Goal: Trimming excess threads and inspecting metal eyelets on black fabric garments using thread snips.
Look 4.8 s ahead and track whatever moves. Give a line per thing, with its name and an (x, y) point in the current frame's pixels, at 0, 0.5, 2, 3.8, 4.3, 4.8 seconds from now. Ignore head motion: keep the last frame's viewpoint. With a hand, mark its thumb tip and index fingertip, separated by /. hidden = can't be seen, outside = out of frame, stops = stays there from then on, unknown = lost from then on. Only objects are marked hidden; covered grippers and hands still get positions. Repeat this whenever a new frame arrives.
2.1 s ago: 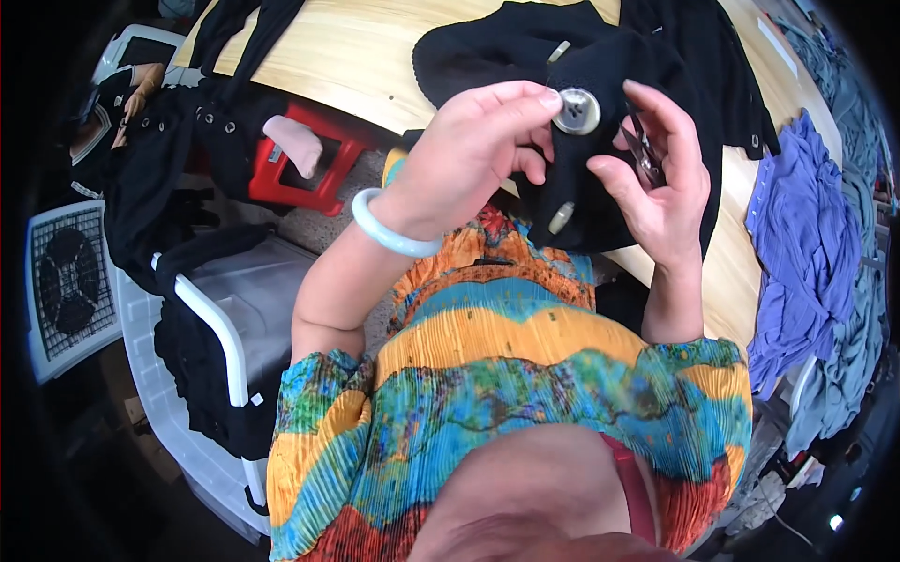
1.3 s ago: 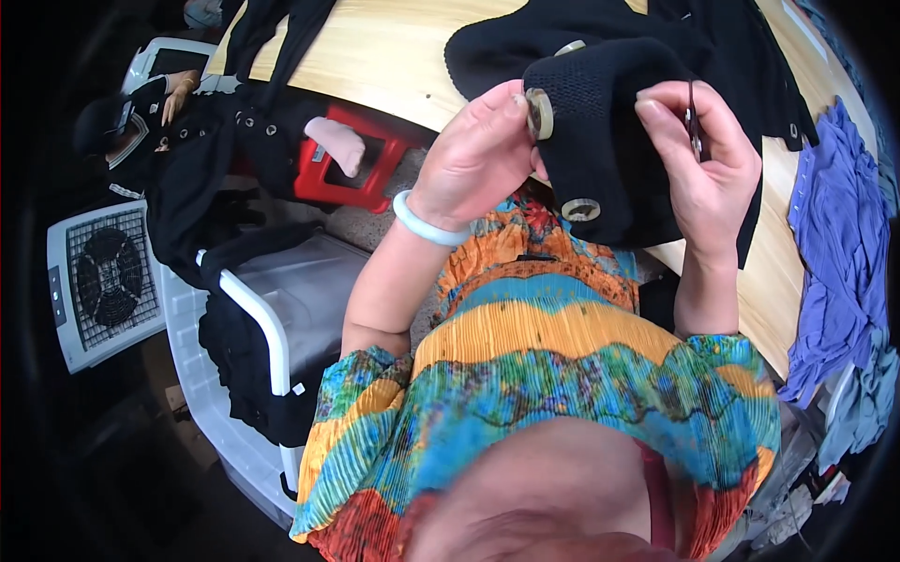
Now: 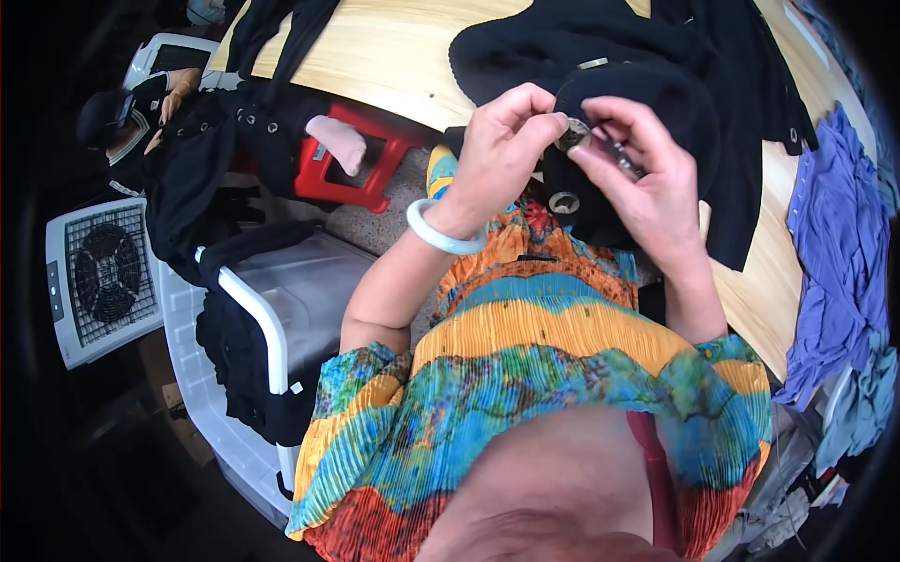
metal thread snips: (619, 155) (642, 126) (640, 197) (648, 185) (644, 188) (638, 184)
left hand: (565, 120)/(562, 128) (570, 98)/(574, 101) (616, 150)/(621, 145) (603, 181)/(606, 171) (606, 194)/(607, 186) (600, 182)/(598, 172)
right hand: (579, 151)/(593, 114) (602, 131)/(607, 97) (662, 175)/(623, 177) (662, 198)/(668, 178) (655, 197)/(660, 183) (648, 196)/(652, 184)

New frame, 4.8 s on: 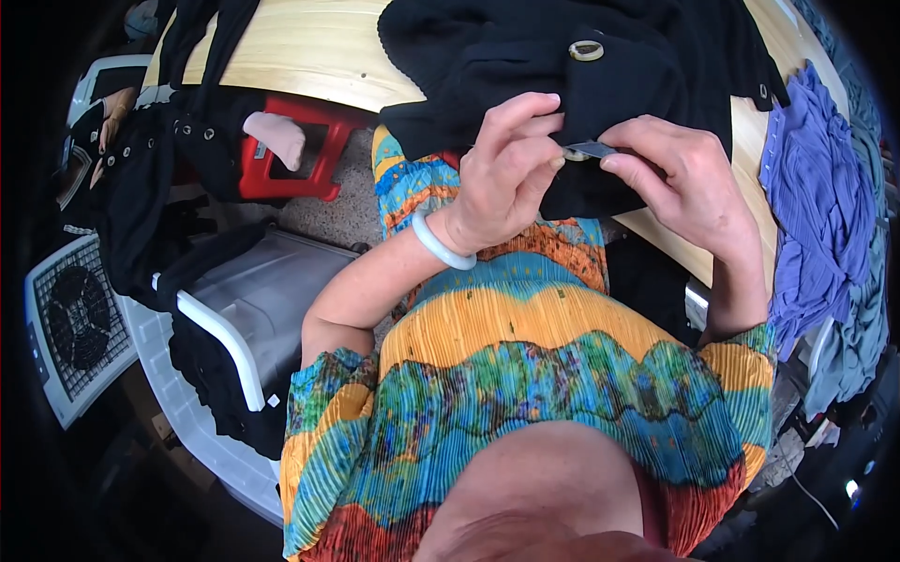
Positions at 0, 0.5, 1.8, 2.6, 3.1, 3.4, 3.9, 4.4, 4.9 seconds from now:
metal thread snips: (602, 152) (653, 107) (594, 143) (616, 126) (583, 148) (594, 157) (613, 158) (601, 175) (593, 129)
black buttoned cardigan: (562, 87) (558, 88) (549, 96) (530, 104) (534, 92) (545, 87) (559, 77) (556, 73) (550, 83)
left hand: (558, 152)/(556, 142) (421, 83)/(418, 73) (497, 128)/(509, 131) (455, 160)/(501, 136) (470, 147)/(497, 133) (517, 141)/(525, 135) (507, 93)/(548, 131) (539, 155)/(527, 133) (516, 160)/(514, 128)
right hand: (614, 164)/(618, 150) (651, 122)/(653, 104) (555, 150)/(583, 87) (554, 133)/(559, 86) (528, 158)/(536, 117) (554, 152)/(558, 119) (565, 151)/(574, 130) (555, 165)/(568, 142) (545, 134)/(551, 123)

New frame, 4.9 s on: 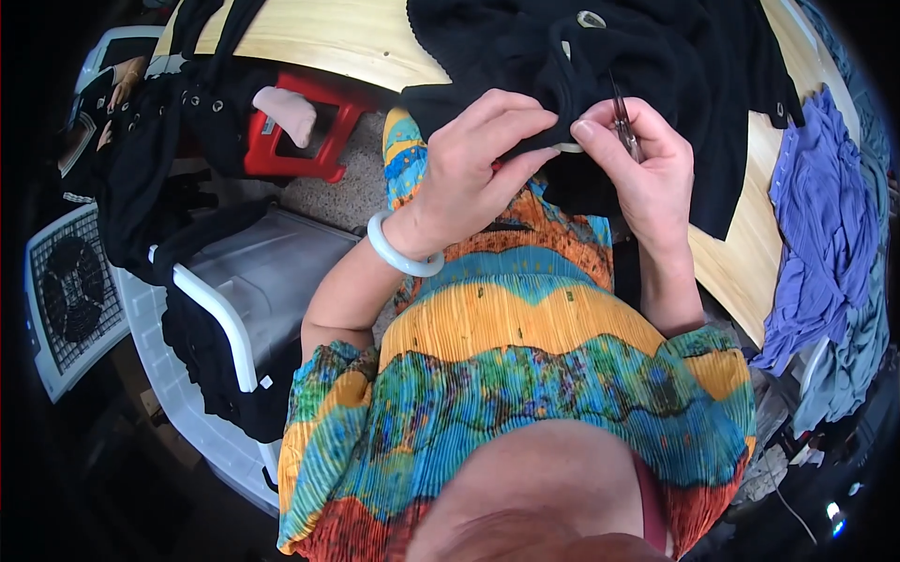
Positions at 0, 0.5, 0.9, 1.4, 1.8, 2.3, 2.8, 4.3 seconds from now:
metal thread snips: (623, 126) (625, 119) (606, 121) (610, 124) (605, 120) (619, 146) (590, 204) hidden
left hand: (542, 150)/(545, 118) (551, 157)/(544, 94) (535, 155)/(523, 124) (521, 137)/(521, 103) (510, 150)/(512, 102) (499, 172)/(512, 127) (502, 172)/(519, 131) (500, 163)/(523, 149)
right hand: (576, 127)/(582, 117) (582, 123)/(583, 118) (567, 129)/(570, 106) (563, 121)/(567, 116) (578, 142)/(601, 93) (578, 163)/(613, 111) (564, 197)/(552, 162) outside

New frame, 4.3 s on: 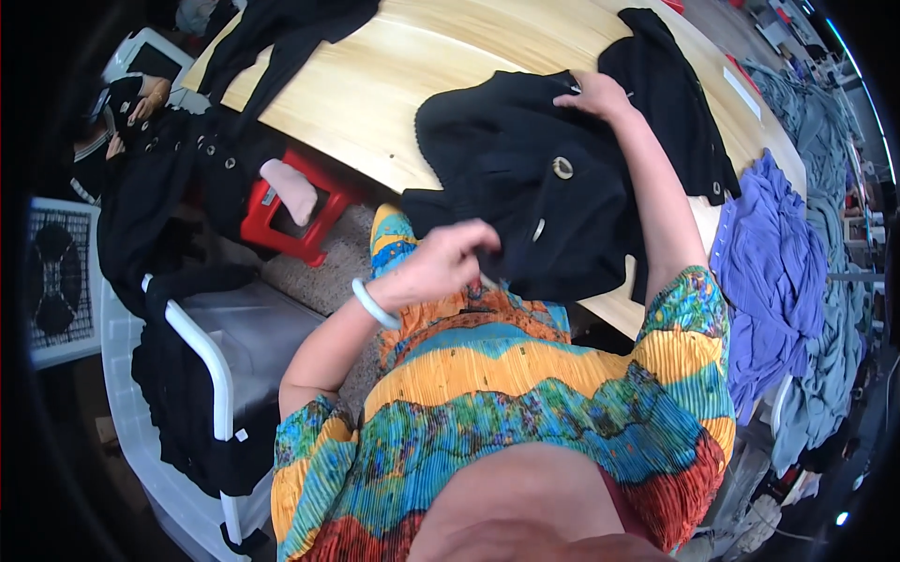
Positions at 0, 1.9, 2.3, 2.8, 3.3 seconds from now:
black buttoned cardigan: (541, 183) (829, 164) (672, 126) (664, 132) (664, 132)

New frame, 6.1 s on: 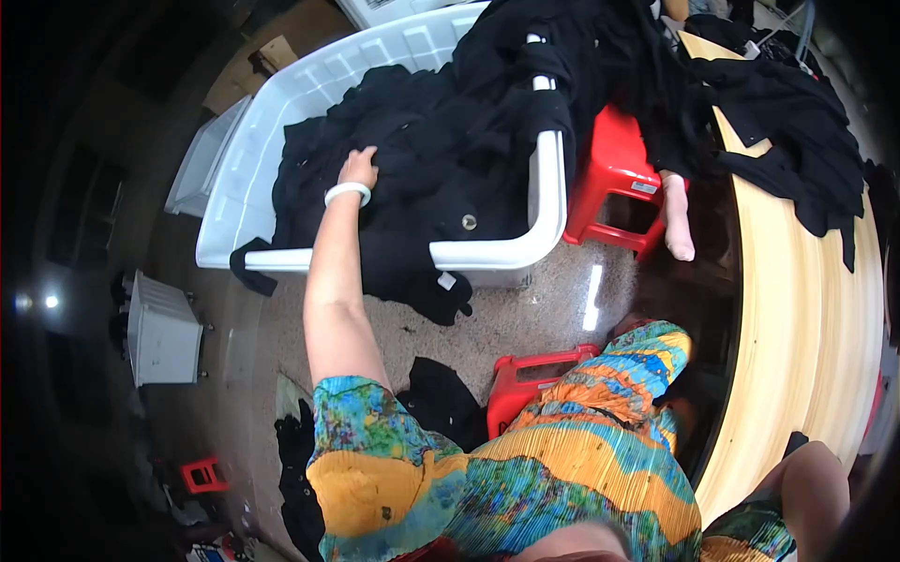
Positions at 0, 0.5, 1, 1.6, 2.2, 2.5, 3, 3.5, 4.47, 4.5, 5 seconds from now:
metal thread snips: hidden hidden (624, 264) (773, 234) (821, 440) (813, 508) hidden (794, 523) (785, 454) (785, 456) outside
black buttoned cardigan: (394, 162) (413, 157) (447, 189) (606, 218) (720, 339) (756, 413) (801, 446) (764, 473) (747, 442) (747, 441) (777, 479)
left hand: (374, 168)/(374, 150) (392, 128)/(384, 131) (610, 232)/(603, 226) (462, 247)/(461, 244) (433, 204)/(470, 194) (510, 174)/(518, 173) unknown

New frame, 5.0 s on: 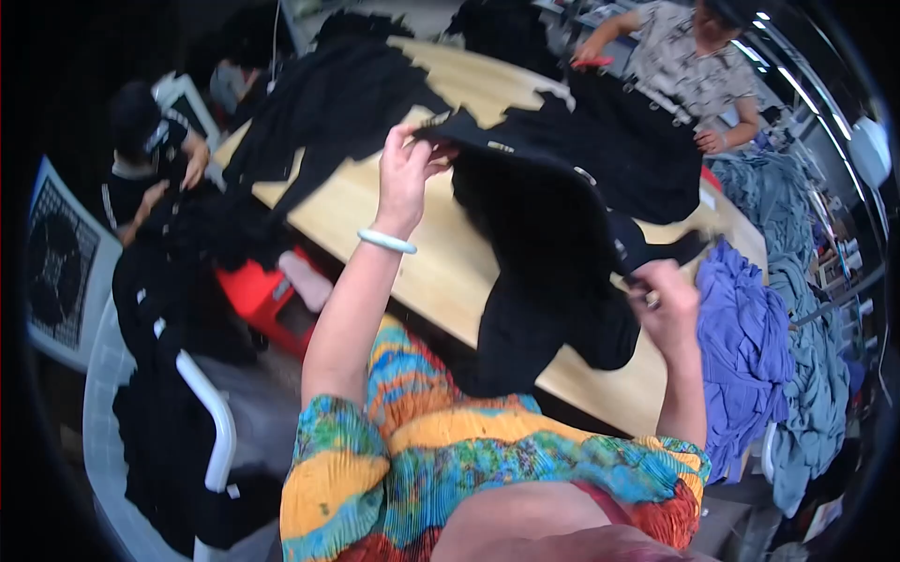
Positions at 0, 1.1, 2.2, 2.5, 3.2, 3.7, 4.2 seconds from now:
metal thread snips: (647, 295) (451, 258) (457, 281) (506, 261) (459, 308) (447, 301) (448, 292)
black buttoned cardigan: (548, 253) (509, 295) (523, 302) (508, 298) (510, 287) stops
left hand: (428, 140)/(426, 126) (374, 269)/(392, 259) (408, 270)/(427, 255) (400, 278)/(419, 253) (402, 296)/(408, 267) (407, 300)/(407, 271) (403, 302)/(416, 263)
right hand: (636, 287)/(640, 275) (416, 278)/(424, 255) (453, 270)/(450, 258) (469, 268)/(487, 230) (458, 321)/(457, 300) (448, 317)/(448, 298) (445, 304)/(442, 297)

